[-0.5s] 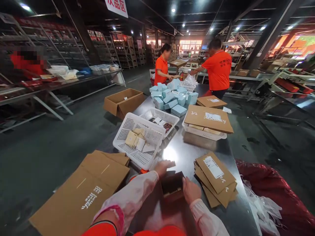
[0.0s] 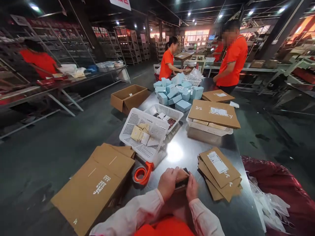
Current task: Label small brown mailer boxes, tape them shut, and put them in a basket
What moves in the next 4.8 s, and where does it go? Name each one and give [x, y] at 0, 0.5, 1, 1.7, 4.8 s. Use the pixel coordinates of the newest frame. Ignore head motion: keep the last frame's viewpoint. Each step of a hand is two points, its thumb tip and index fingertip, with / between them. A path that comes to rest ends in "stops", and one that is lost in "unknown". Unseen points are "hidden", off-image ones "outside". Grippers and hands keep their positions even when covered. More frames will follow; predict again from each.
small brown mailer box: [181, 179] [175, 177] [168, 176] [170, 177] hidden
orange tape dispenser: [143, 174] [143, 174] [143, 174] [143, 174] [161, 205]
left hand: [174, 175]/[178, 169] [170, 181]/[170, 179] [167, 188]/[162, 181] [163, 179]/[166, 178] [162, 219]/[157, 202]
right hand: [190, 174]/[186, 171] [183, 173]/[182, 170] [170, 175]/[170, 168] [175, 175]/[174, 170] unknown

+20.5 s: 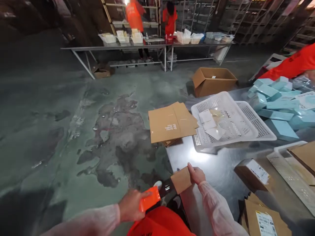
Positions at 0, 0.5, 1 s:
small brown mailer box: [183, 180] [190, 179] hidden
orange tape dispenser: [150, 198] [168, 187] [204, 179]
left hand: [141, 211]/[151, 194] [163, 200]/[170, 185] [202, 193]/[201, 181]
right hand: [188, 164]/[188, 174] [190, 160]/[190, 168] [212, 166]/[204, 176]

